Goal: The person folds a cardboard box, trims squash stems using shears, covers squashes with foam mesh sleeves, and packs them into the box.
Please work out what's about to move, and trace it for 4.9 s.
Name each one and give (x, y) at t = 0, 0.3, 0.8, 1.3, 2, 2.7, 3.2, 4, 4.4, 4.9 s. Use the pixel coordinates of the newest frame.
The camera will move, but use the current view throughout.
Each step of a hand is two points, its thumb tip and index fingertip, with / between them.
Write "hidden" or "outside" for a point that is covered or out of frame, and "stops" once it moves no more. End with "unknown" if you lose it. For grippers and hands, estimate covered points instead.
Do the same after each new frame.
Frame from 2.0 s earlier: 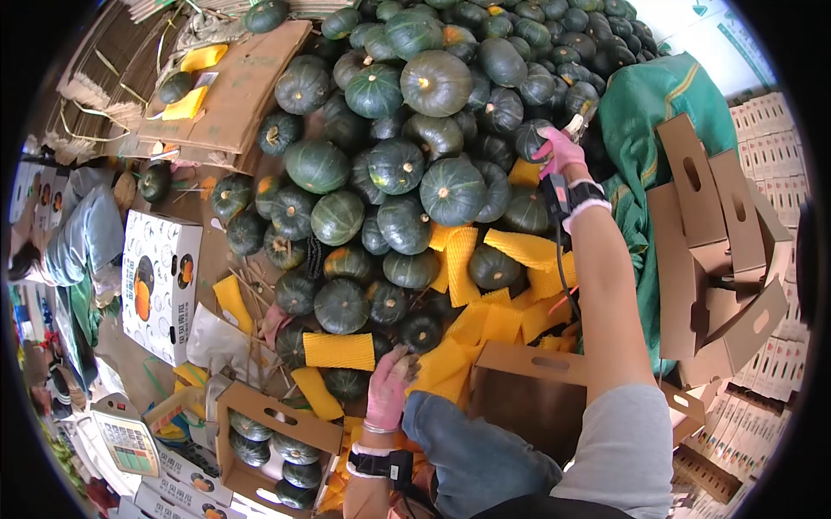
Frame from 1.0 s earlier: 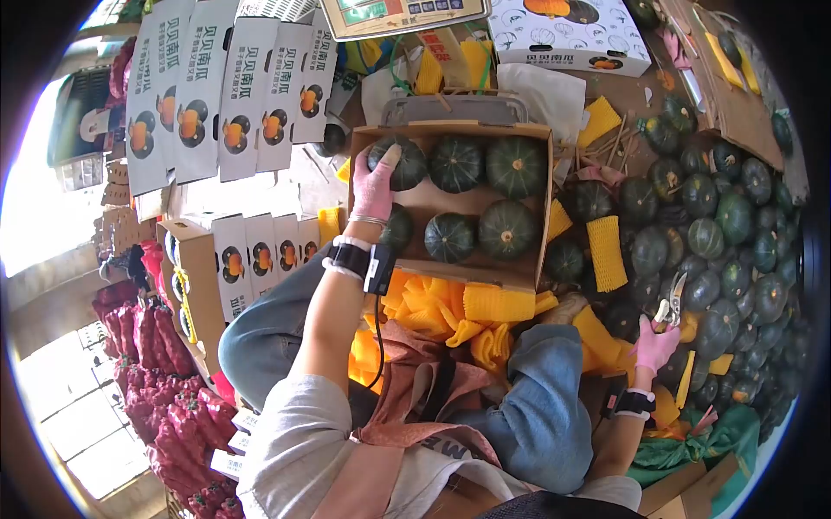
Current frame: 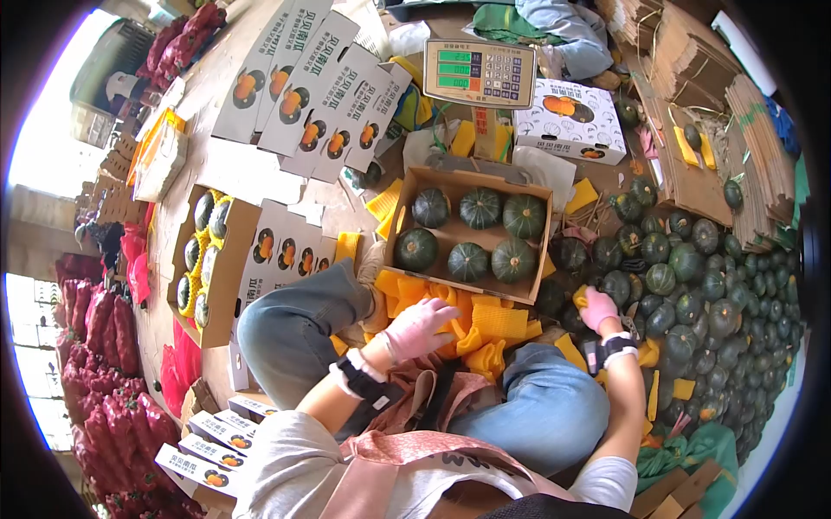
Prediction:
dark green squash: (415, 248) (415, 248) (415, 248) (415, 248) (415, 248) (415, 248) (415, 248) (415, 248) (415, 248) (461, 271)
yellow foam mesh sleeve: (582, 298) (639, 332) (473, 387) (420, 467) (399, 416) (381, 390) (373, 412) (424, 262) (459, 264) (455, 265)
left hand: (448, 335)/(456, 310) (474, 306)/(476, 287) (461, 404)/(466, 376) (415, 444)/(415, 435) (394, 398)/(418, 387) (380, 385)/(373, 377) (367, 366)/(389, 382) (423, 242)/(426, 242) (449, 246)/(448, 246) (435, 246)/(428, 240)
right hand: (584, 307)/(588, 298) (667, 343)/(670, 330) (477, 380)/(494, 392) (444, 437)/(472, 436) (420, 426)/(412, 411) (381, 377)/(389, 358) (394, 437)/(382, 417) (444, 253)/(448, 255) (485, 261)/(492, 261) (495, 251)/(501, 251)

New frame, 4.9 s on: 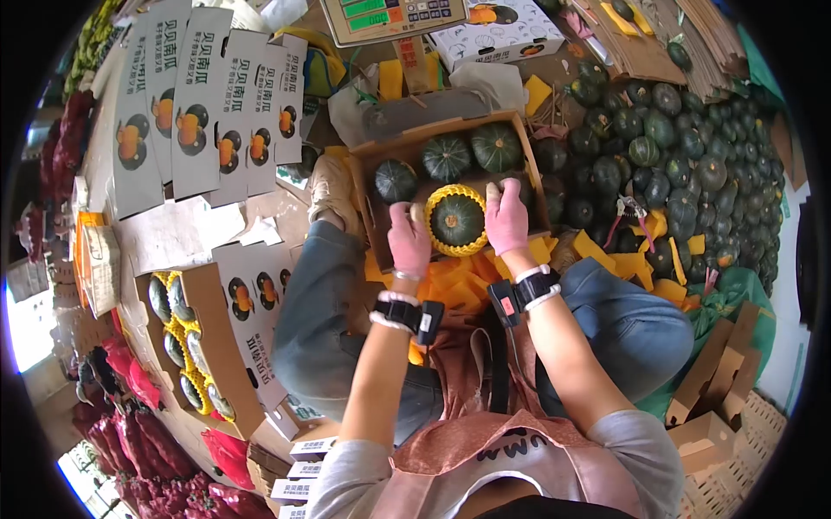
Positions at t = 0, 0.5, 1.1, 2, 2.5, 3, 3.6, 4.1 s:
dark green squash: (396, 180) (396, 180) (396, 180) (438, 195) (443, 229) stops
dark green squash: (457, 219) (457, 218) (426, 229) (410, 226) (402, 224) stops
yellow foam mesh sleeve: (457, 219) (456, 220) (427, 237) (408, 230) (398, 226) stops
yellow foam mesh sleeve: hidden hidden hidden hidden (504, 313) (495, 345) (466, 390) (450, 233)
left hand: (422, 207)/(410, 203) (460, 253)/(443, 195) (410, 270)/(413, 206) (445, 224)/(449, 174) (506, 314)/(504, 305) (465, 364)/(484, 345) (449, 394)/(460, 378) (423, 234)/(419, 234)
right hand: (489, 186)/(494, 183) (489, 223)/(477, 194) (464, 223)/(466, 209) (511, 269)/(525, 249) (522, 329)/(532, 306) (524, 352)/(511, 337) (505, 390)/(479, 376) (458, 206)/(460, 203)

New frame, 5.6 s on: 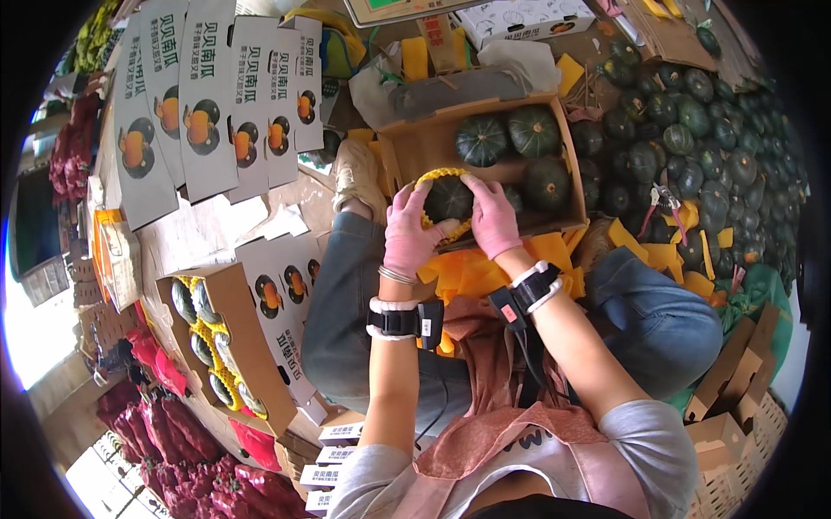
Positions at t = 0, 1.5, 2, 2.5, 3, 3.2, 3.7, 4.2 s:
dark green squash: (447, 201) (421, 158) stops
dark green squash: (482, 140) (471, 146) (510, 196) stops
yellow foam mesh sleeve: (445, 204) (421, 159) stops
yellow foam mesh sleeve: hidden hidden (481, 261) (501, 307) (557, 351) (550, 333) (536, 370) (517, 398)
left hand: (450, 223)/(425, 183) (390, 246)/(380, 242) (494, 265)/(473, 253) (492, 322)/(494, 323) (569, 378)/(552, 357) (538, 353)/(532, 340) (534, 384)/(540, 366) (510, 376)/(518, 368)
right hand: (478, 199)/(466, 177) (479, 164)/(467, 126) (516, 190)/(504, 161) (496, 342)/(508, 313) (563, 365)/(567, 368) (560, 354)/(573, 346) (551, 373)/(543, 358) (557, 410)/(533, 394)

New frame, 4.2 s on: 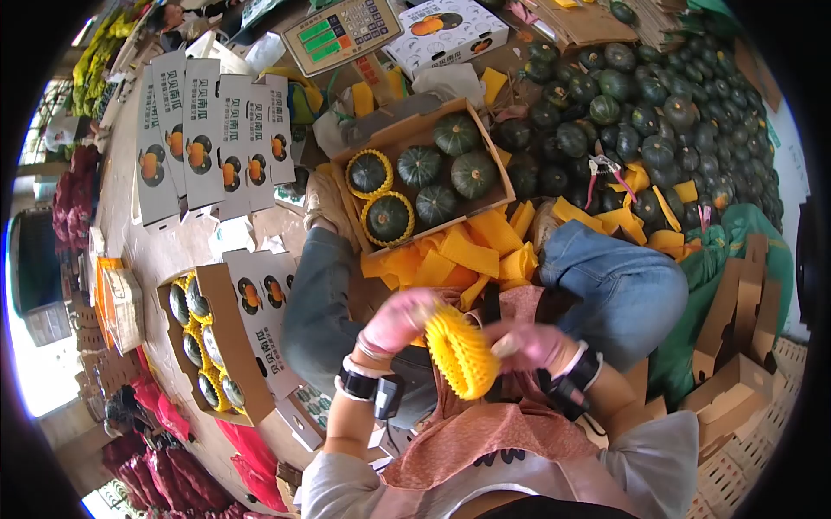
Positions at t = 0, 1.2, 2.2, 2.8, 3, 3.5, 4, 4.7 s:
dark green squash: (419, 166) (419, 166) (432, 192) (419, 161) stops
yellow foam mesh sleeve: (461, 350) (431, 195) (436, 197) (421, 161) (415, 160) stops
yellow foam mesh sleeve: hidden hidden hidden hidden (461, 244) (468, 272) (472, 333) (441, 316)
left hand: (442, 320)/(455, 319) (409, 186)/(409, 185) (407, 183)/(406, 175) (412, 157)/(406, 135) (418, 185)/(407, 180) (458, 291)/(452, 273) (448, 322)/(458, 303) (408, 287)/(436, 282)
right hand: (497, 348)/(470, 336) (442, 168)/(445, 164) (461, 184)/(459, 171) (461, 223)/(472, 224) (469, 265)/(473, 260) (457, 305)/(472, 273) (493, 322)/(474, 308) (481, 300)/(458, 304)

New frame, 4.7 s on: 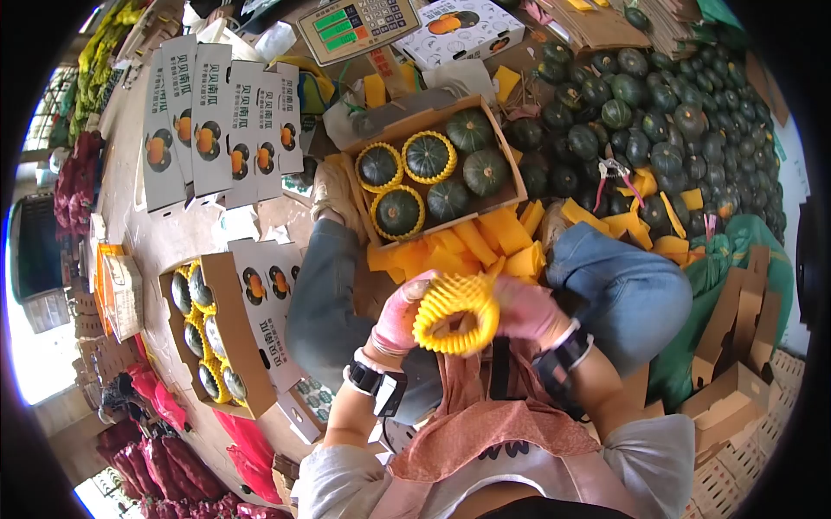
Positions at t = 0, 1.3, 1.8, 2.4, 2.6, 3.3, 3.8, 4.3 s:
dark green squash: (448, 199) (397, 209) (395, 211) (448, 195) stops
dark green squash: (486, 171) (486, 171) (486, 171) (486, 171) (486, 171) (487, 168) (420, 206) (420, 206)
yellow foam mesh sleeve: (456, 313) (395, 208) (392, 210) (448, 202) (446, 195) (452, 192) stops
yellow foam mesh sleeve: hidden hidden hidden hidden hidden (420, 257) (427, 273) (451, 283)
left hand: (422, 282)/(450, 279) (374, 207)/(359, 192) (396, 238)/(371, 201) (435, 220)/(430, 173) (428, 208)/(427, 175) (456, 275)/(429, 263) (431, 291)/(418, 280) (452, 299)/(446, 292)
right hand: (495, 298)/(470, 301) (417, 186)/(421, 182) (418, 216)/(405, 190) (472, 193)/(470, 189) (472, 208)/(468, 191) (473, 187)/(456, 160) (422, 262)/(446, 250) (460, 298)/(476, 285)

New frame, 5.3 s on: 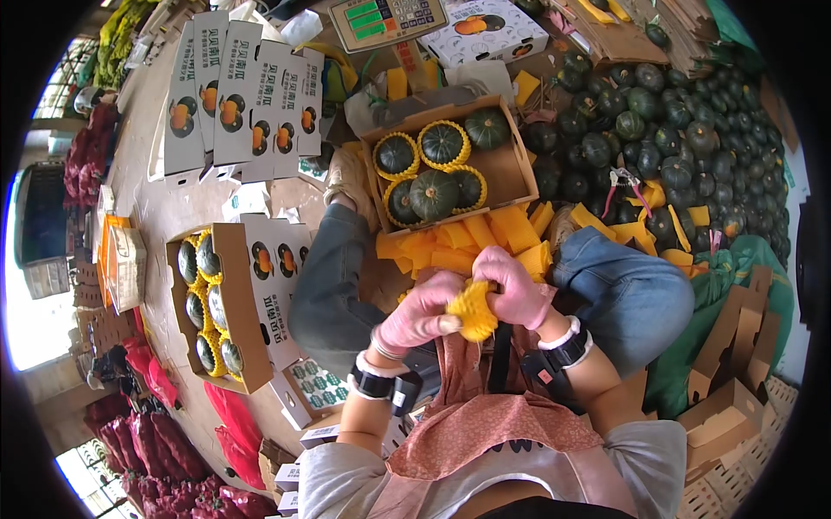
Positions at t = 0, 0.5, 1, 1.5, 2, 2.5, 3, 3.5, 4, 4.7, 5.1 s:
dark green squash: (434, 195) (434, 195) (434, 195) (462, 186) (461, 179) (503, 168) (499, 166) (493, 175) (493, 175) hidden hidden
dark green squash: (487, 128) (487, 128) (487, 128) (487, 128) (487, 128) (487, 128) (487, 128) (485, 129) (496, 158) (517, 180) (517, 180)
yellow foam mesh sleeve: (471, 188) (471, 188) (471, 188) (471, 188) (471, 188) (471, 188) (459, 185) (455, 190) stops
yellow foam mesh sleeve: (474, 311) (458, 231) (461, 185) (461, 185) (459, 179) (496, 168) (493, 166) (491, 180) stops
yellow foam mesh sleeve: hidden hidden hidden hidden hidden hidden hidden (468, 243) (491, 244) (499, 258) (495, 247)
left hand: (461, 324)/(463, 319) (428, 239)/(435, 244) (440, 175)/(438, 172) (429, 164)/(428, 168) (458, 200)/(440, 167) (490, 217)/(470, 160) (476, 200)/(462, 166) (484, 258)/(482, 249) (488, 238)/(488, 235) (496, 274)/(481, 233) (464, 268)/(465, 246)
right hand: (479, 298)/(477, 289) (463, 195)/(463, 200) (477, 164)/(481, 161) (477, 152)/(482, 158) (487, 180)/(481, 161) (487, 171)/(513, 147) (487, 188)/(492, 143) (483, 148)/(474, 112) (495, 180)/(489, 134) (505, 262)/(497, 263) (499, 266)/(508, 248)

